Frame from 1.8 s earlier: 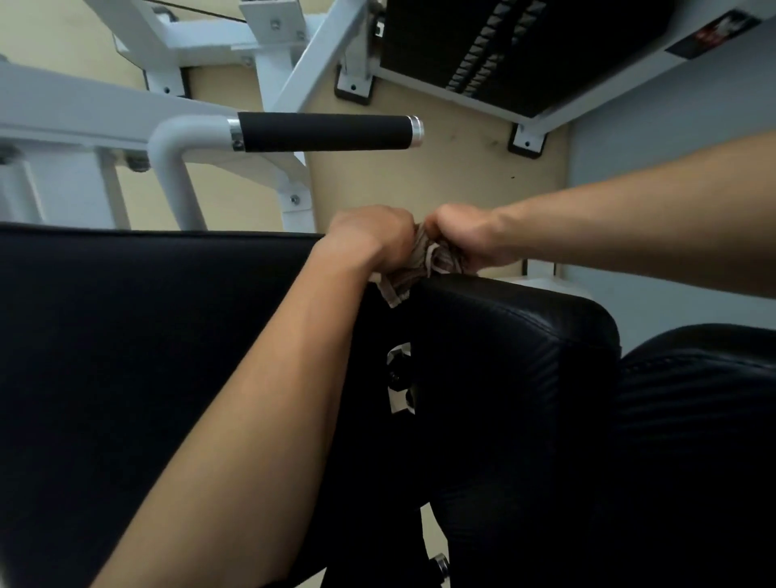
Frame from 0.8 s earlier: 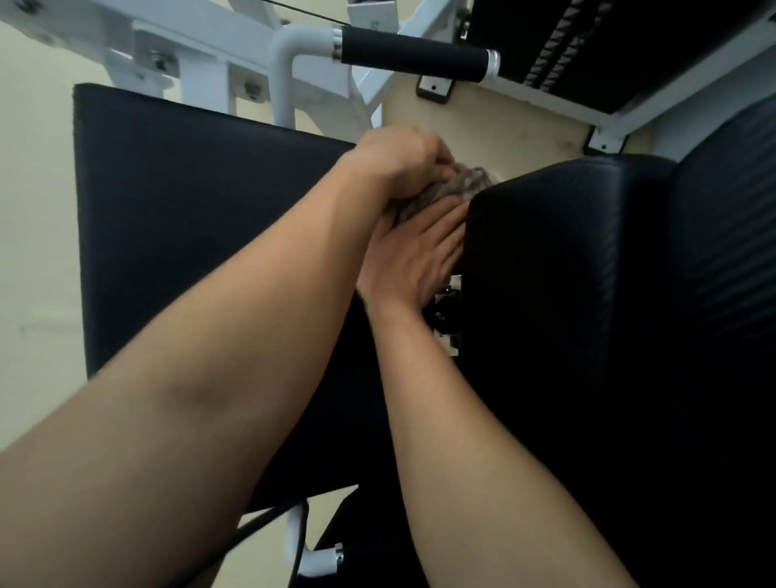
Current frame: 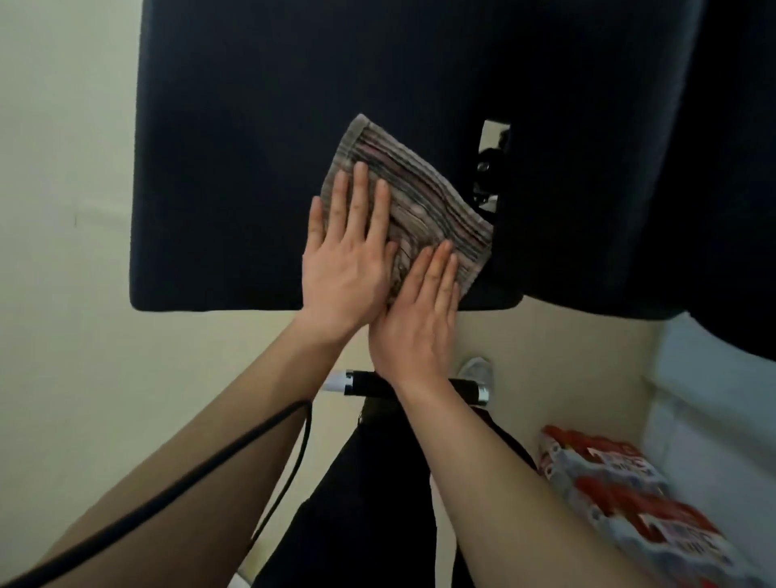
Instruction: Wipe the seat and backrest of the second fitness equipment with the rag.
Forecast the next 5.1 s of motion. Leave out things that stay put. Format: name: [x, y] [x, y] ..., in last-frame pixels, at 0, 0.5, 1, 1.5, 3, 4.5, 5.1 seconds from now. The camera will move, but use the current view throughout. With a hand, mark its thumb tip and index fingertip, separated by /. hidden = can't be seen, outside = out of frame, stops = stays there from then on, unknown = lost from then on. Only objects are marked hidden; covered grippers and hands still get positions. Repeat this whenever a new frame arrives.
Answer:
striped rag: [409, 212] [319, 244] [399, 275] [490, 292] [485, 287] [321, 263] [187, 287]
left hand: [392, 238]/[370, 184] [288, 278]/[260, 225] [382, 314]/[363, 257] [461, 320]/[478, 267] [450, 312]/[484, 268] [273, 307]/[280, 256] [156, 294]/[150, 267]
right hand: [379, 295]/[437, 252] [329, 307]/[362, 252] [401, 327]/[441, 279] [511, 305]/[506, 280] [523, 284]/[511, 268] [346, 277]/[387, 302] [145, 301]/[214, 278]

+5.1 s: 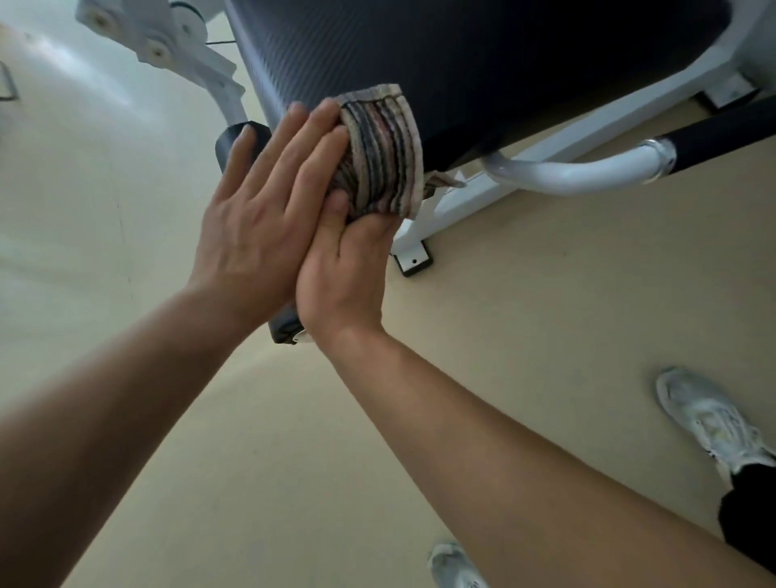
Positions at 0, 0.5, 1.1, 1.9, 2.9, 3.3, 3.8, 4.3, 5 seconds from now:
striped rag: [370, 155] [350, 154] [346, 182] [328, 198] [314, 146] [302, 54] outside [303, 147] outside
left hand: [332, 199]/[323, 125] [317, 225]/[305, 158] [320, 265]/[308, 293] [311, 234]/[352, 164] [292, 137]/[289, 141] [230, 28]/[243, 61] outside [273, 139]/[275, 132] outside
right hand: [329, 186]/[383, 172] [358, 141]/[393, 186] [356, 113]/[352, 38] [320, 148]/[315, 149] [272, 135]/[266, 60] [223, 6]/outside outside [261, 117]/[247, 36] outside

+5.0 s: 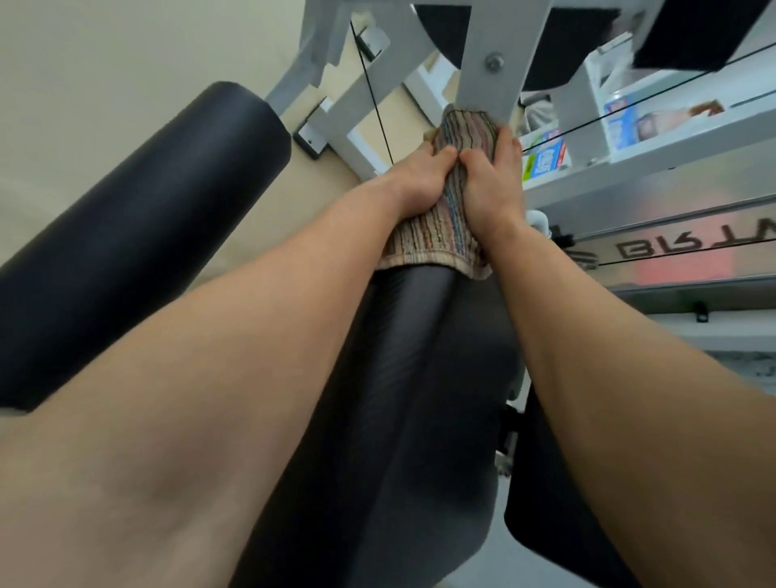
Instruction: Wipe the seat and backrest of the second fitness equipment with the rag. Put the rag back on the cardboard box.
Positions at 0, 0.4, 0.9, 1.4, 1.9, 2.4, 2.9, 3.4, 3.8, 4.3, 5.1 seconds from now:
striped rag: [451, 200] [396, 318] outside hidden hidden hidden hidden hidden hidden hidden outside
left hand: [446, 147]/[436, 149] [381, 283]/[372, 257] outside unknown
right hand: [465, 152]/[495, 131] [421, 275]/[474, 233] outside/[355, 581] unknown

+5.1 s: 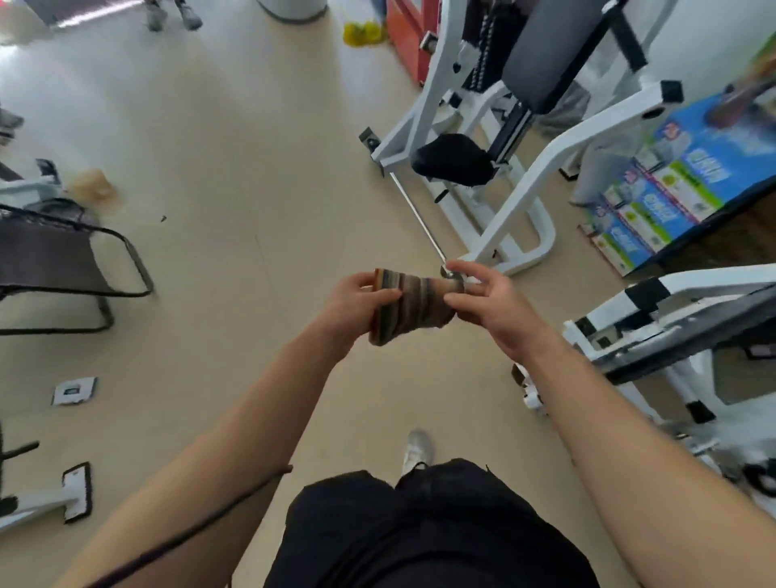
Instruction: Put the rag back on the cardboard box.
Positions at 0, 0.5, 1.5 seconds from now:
striped rag: [412, 304] [478, 175] outside
left hand: [400, 291]/[395, 281] [459, 161]/[462, 154] outside/[773, 100]
right hand: [446, 301]/[445, 269] [497, 181]/[497, 179] outside

